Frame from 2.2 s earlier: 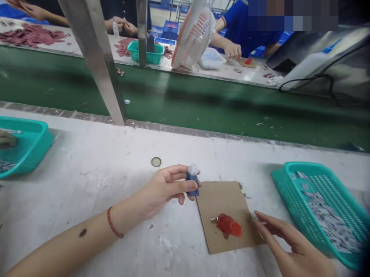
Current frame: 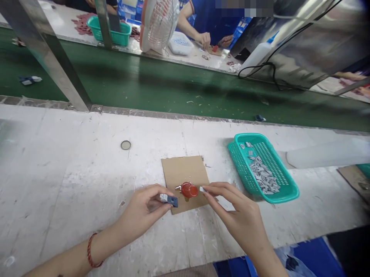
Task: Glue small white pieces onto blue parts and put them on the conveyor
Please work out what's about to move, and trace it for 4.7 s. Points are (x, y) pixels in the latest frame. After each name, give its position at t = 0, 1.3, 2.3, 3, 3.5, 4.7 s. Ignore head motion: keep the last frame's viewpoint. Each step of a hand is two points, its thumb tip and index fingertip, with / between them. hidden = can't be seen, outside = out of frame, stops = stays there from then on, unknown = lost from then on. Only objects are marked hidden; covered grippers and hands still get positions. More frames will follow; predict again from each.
blue part with white tip: (169, 200) (169, 201) (167, 199) (164, 198) (163, 197) (190, 212)
small white piece: (202, 189) (195, 190) (199, 189) (171, 199) (170, 199) hidden
left hand: (170, 204)/(175, 199) (171, 204)/(175, 199) (170, 203)/(173, 198) (169, 203)/(172, 197) (169, 203)/(170, 197) (187, 200)/(193, 203)
right hand: (208, 193)/(203, 190) (200, 193)/(194, 190) (203, 191)/(200, 190) (177, 201)/(171, 200) (177, 202)/(169, 200) (180, 216)/(181, 195)

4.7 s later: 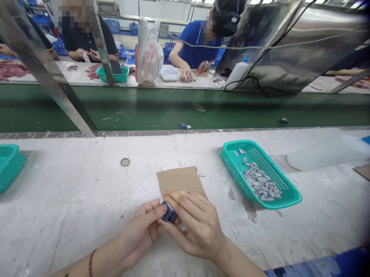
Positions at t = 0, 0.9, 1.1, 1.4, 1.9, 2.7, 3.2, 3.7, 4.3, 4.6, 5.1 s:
blue part with white tip: (168, 212) (191, 180) (172, 141) (148, 121) (117, 131) (117, 131) (117, 131) (117, 131) (117, 131) (117, 131) hidden
blue part with white tip: (185, 125) (185, 125) (185, 125) (185, 125) (173, 123) (171, 179) (166, 196) (156, 192) (154, 196) (160, 198) (163, 202)
small white piece: hidden hidden hidden hidden (244, 164) (202, 199) (199, 198) (193, 201) (185, 200) (185, 201) (191, 200)
left hand: (170, 203)/(175, 206) (175, 173)/(172, 161) (153, 142)/(148, 138) (136, 125)/(134, 121) (156, 128)/(158, 122) (166, 179)/(162, 177) (170, 200)/(165, 195) (161, 189)/(162, 183) (159, 191)/(161, 179) (164, 196)/(163, 192) (168, 201)/(165, 198)
right hand: (163, 217)/(163, 199) (266, 177)/(260, 170) (268, 176)/(262, 173) (255, 165)/(247, 163) (249, 164)/(243, 164) (209, 207)/(202, 206) (204, 203)/(199, 198) (197, 202)/(195, 202) (189, 201)/(184, 204) (190, 201)/(185, 202) (192, 200)/(191, 200)

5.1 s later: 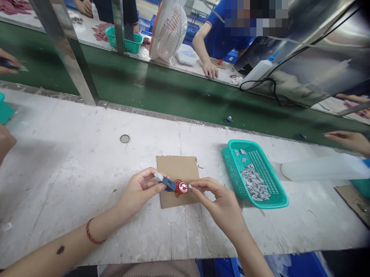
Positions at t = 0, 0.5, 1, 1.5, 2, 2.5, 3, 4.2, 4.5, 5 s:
blue part with white tip: (166, 182) (168, 188) (166, 189) (169, 194) (167, 192) (167, 186) (138, 125) (111, 94) stops
blue part with white tip: (228, 119) (228, 119) (228, 119) (228, 119) (228, 119) (228, 119) (228, 119) (179, 102) (175, 128) (166, 174)
small white piece: (190, 186) (176, 189) (172, 192) hidden hidden hidden hidden hidden hidden hidden
small white piece: hidden hidden hidden hidden hidden hidden hidden (252, 155) (227, 166) (187, 184)
left hand: (169, 183)/(165, 180) (169, 189)/(169, 184) (167, 191)/(170, 187) (171, 195)/(171, 191) (169, 190)/(166, 188) (172, 191)/(172, 185) (149, 127)/(142, 130) (173, 107)/(174, 105) (171, 132)/(168, 126) (165, 178)/(165, 172)
right hand: (192, 186)/(190, 186) (181, 190)/(177, 190) (177, 193)/(174, 194) (175, 184)/(165, 183) (174, 176)/(157, 178) (172, 178)/(159, 169) (259, 166)/(236, 168) (252, 158)/(246, 156) (233, 168)/(226, 164) (192, 186)/(185, 183)

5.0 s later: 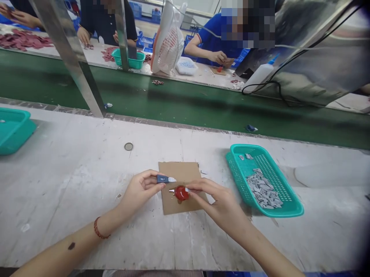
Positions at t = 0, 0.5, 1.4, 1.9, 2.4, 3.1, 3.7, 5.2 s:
blue part with white tip: (165, 179) (157, 184) (161, 190) (156, 193) (156, 197) (155, 197) (170, 193) (161, 100)
blue part with white tip: (252, 129) (252, 129) (252, 129) (252, 129) (252, 129) (252, 129) (252, 129) (182, 116)
small white piece: (187, 189) (183, 192) (191, 191) (169, 195) (169, 200) hidden hidden hidden
left hand: (165, 183)/(165, 178) (166, 192)/(159, 190) (169, 197)/(168, 191) (167, 200)/(162, 195) (169, 206)/(163, 198) (166, 201)/(163, 194) (169, 195)/(174, 189) (180, 118)/(182, 117)
right hand: (191, 191)/(185, 189) (187, 191)/(180, 194) (194, 192)/(190, 191) (171, 197)/(167, 196) (169, 202)/(169, 201) (165, 182)/(154, 185) (169, 184)/(159, 172) (241, 157)/(238, 159)

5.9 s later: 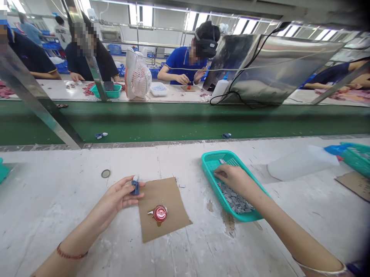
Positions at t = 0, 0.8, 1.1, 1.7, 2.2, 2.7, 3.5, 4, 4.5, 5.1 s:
blue part with white tip: (135, 185) (128, 240) (131, 246) (135, 247) (133, 244) (136, 237) (137, 231) (145, 248) (142, 244) (146, 238)
small white piece: hidden (175, 207) (172, 208) (159, 211) (156, 212) (155, 212) (140, 231) (138, 256) hidden hidden
left hand: (137, 183)/(138, 177) (130, 241)/(131, 234) (132, 247)/(133, 240) (134, 247)/(136, 240) (133, 245)/(135, 238) (136, 238)/(137, 232) (140, 233)/(141, 227) (137, 261)/(138, 244) (142, 252)/(140, 242) (159, 246)/(156, 225)
right hand: (217, 173)/(216, 176) (175, 205)/(177, 206) (174, 209)/(172, 204) (165, 212)/(159, 213) (161, 212)/(156, 217) (160, 212)/(155, 217) (143, 230)/(139, 232) unknown

